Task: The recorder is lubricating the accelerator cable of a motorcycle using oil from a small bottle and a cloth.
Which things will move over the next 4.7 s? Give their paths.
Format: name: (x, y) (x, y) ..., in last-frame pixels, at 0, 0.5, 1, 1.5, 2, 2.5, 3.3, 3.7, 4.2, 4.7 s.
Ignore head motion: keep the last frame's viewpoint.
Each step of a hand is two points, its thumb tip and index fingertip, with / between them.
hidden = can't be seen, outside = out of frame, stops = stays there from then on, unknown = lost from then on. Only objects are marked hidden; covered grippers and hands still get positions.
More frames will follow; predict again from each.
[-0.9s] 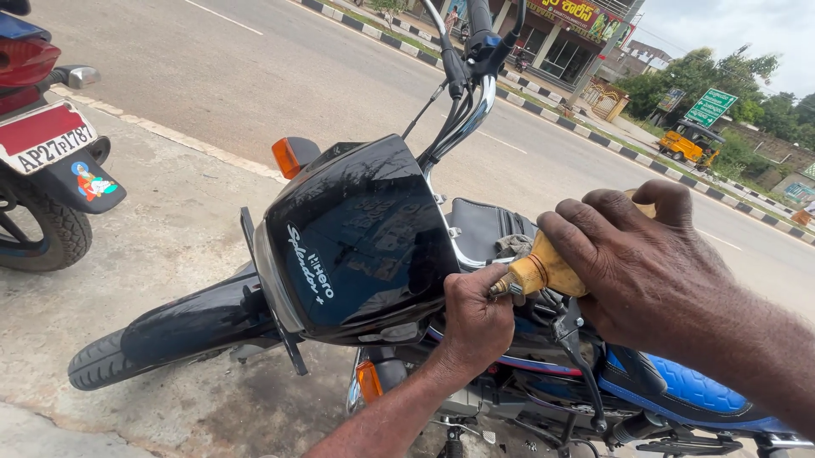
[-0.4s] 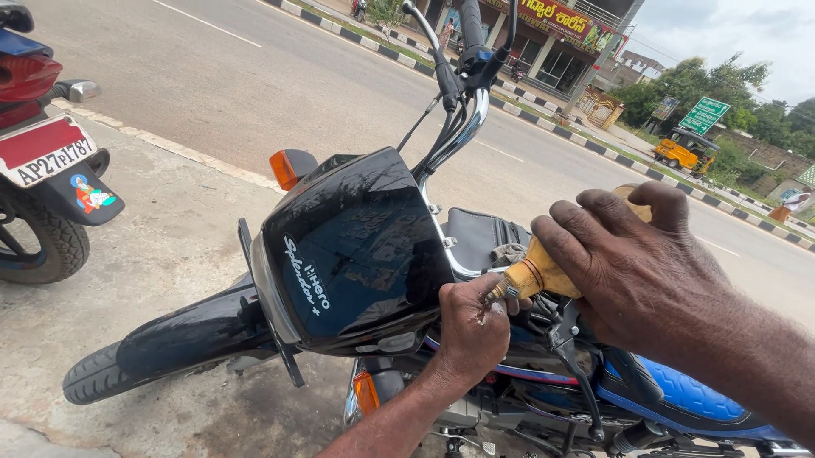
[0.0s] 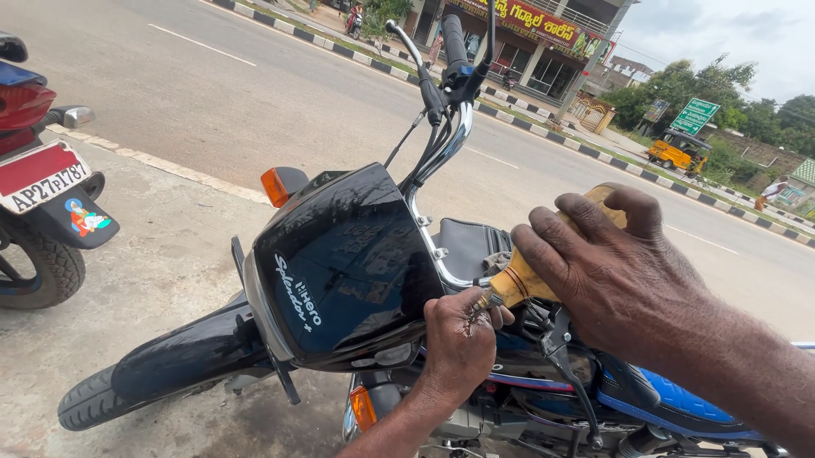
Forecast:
small yellow oil bottle: (548, 258) (553, 258) (548, 261) (553, 251) (544, 260) (480, 216) (503, 238) stops
control cable with metal end: (469, 317) (472, 314) (469, 306) (473, 315) (470, 301) (442, 306) (472, 335) (480, 330) (496, 324) (506, 292)
left hand: (484, 302)/(503, 320) (491, 303)/(506, 319) (483, 304)/(503, 322) (491, 304)/(505, 329) (483, 315)/(499, 333) (467, 326)/(479, 338) (487, 317)/(493, 331) (498, 308)/(504, 329) (511, 305)/(518, 318) (503, 316)/(534, 249)
right hand: (580, 289)/(521, 233) (569, 281)/(521, 232) (568, 292)/(518, 231) (566, 284)/(520, 232) (558, 293)/(522, 229) (463, 243)/(503, 205) (492, 345)/(477, 316) (506, 345)/(499, 323) (529, 347)/(504, 316) (524, 333)/(515, 305)

